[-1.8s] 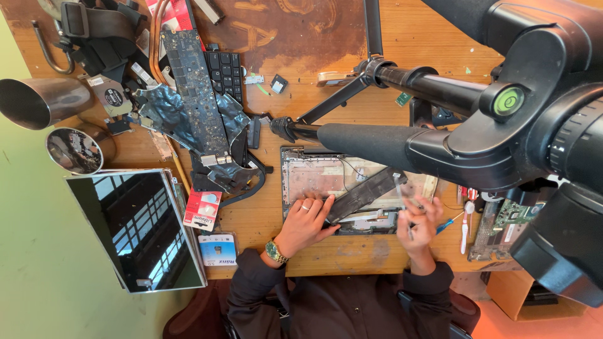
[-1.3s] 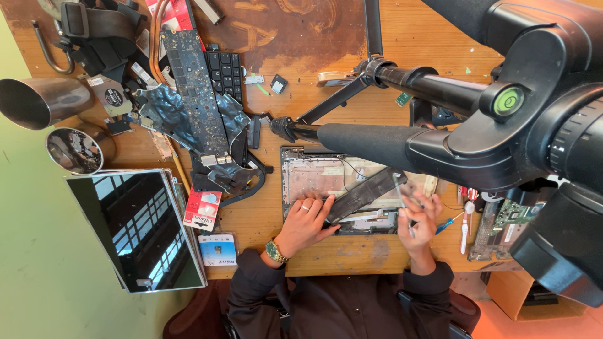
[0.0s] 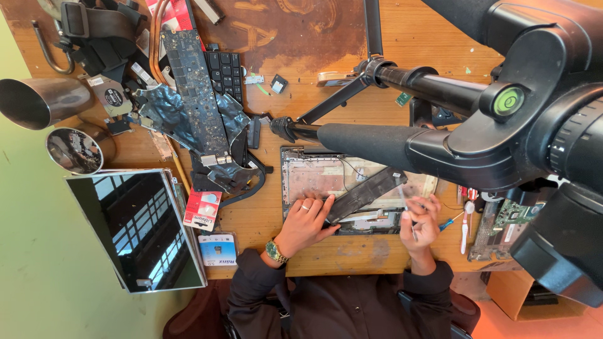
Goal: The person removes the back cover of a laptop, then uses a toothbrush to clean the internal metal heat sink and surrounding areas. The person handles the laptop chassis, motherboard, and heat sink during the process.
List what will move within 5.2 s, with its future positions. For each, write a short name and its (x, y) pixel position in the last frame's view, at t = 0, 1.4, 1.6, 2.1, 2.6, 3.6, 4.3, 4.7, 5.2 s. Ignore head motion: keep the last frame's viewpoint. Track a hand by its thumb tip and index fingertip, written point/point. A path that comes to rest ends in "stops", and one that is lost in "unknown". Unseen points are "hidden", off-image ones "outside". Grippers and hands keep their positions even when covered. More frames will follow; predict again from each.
pink and white toothbrush: (465, 227) (465, 227) (465, 227) (465, 227) (466, 227) (397, 200) (376, 214) (375, 209) (412, 189)
thin metal tool: (406, 205) (411, 200) (439, 224) hidden hidden (471, 219) stops
right hand: (406, 210)/(411, 217) (412, 209)/(416, 215) (436, 225)/(438, 220) (475, 230)/(483, 227) (464, 226)/(466, 225) (411, 205)/(409, 198) (390, 208)/(389, 208) (390, 207)/(385, 203) (411, 197)/(408, 189)

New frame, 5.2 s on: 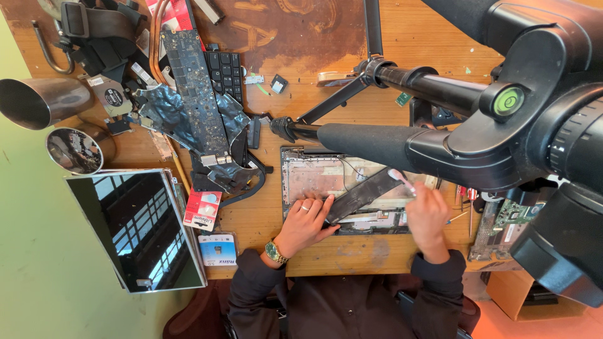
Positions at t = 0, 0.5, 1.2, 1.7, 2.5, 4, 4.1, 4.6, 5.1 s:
black laptop battery: (364, 194) (363, 194) (363, 194) (364, 194) (363, 194) (357, 202) (350, 198) (356, 193) (356, 193)
pink and white toothbrush: (412, 189) (371, 213) (415, 207) (385, 204) (376, 212) (465, 208) (475, 209) (450, 218) (349, 247)
right hand: (411, 197)/(408, 189) (386, 214)/(382, 208) (425, 203)/(405, 212) (392, 211)/(379, 196) (388, 217)/(369, 204) (472, 211)/(467, 197) (480, 213)/(479, 201) (451, 216)/(451, 209) (355, 247)/(349, 242)

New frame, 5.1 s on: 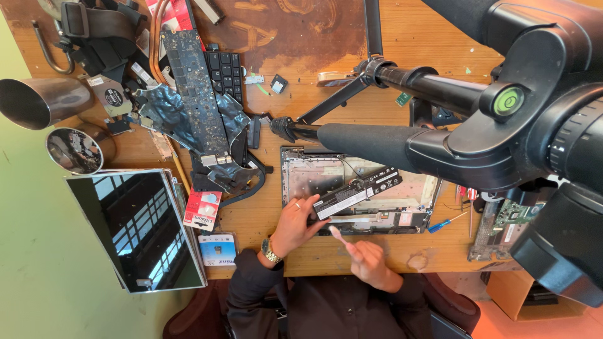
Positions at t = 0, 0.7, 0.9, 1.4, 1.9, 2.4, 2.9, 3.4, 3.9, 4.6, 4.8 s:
pink and white toothbrush: (349, 247) (340, 224) (339, 228) (367, 206) (378, 201) (373, 215) (379, 208) (352, 209) (397, 200) (373, 215) (365, 218)
left hand: (327, 221)/(319, 194) (325, 219)/(320, 198) (324, 220)/(319, 198) (324, 220)/(317, 197) (323, 216)/(319, 199) (322, 215)/(321, 200) (320, 216)/(323, 204) (319, 215)/(324, 206) (321, 217)/(324, 204) (325, 218)/(322, 197) (324, 219)/(322, 197)
right hand: (355, 248)/(349, 242) (348, 231)/(335, 220) (349, 228)/(335, 217) (374, 218)/(364, 202) (385, 212)/(380, 194) (377, 218)/(369, 207) (386, 221)/(378, 205) (364, 219)/(353, 207) (398, 208)/(398, 198) (380, 222)/(381, 211) (371, 229)/(371, 216)

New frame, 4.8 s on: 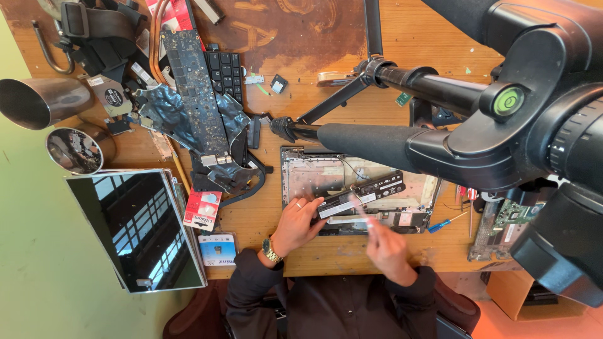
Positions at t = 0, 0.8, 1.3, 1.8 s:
pink and white toothbrush: (365, 218) (407, 210) (401, 211) (369, 220)
right hand: (371, 229)/(371, 216) (409, 221)/(412, 203) (404, 226)/(404, 206) (376, 234)/(372, 217)

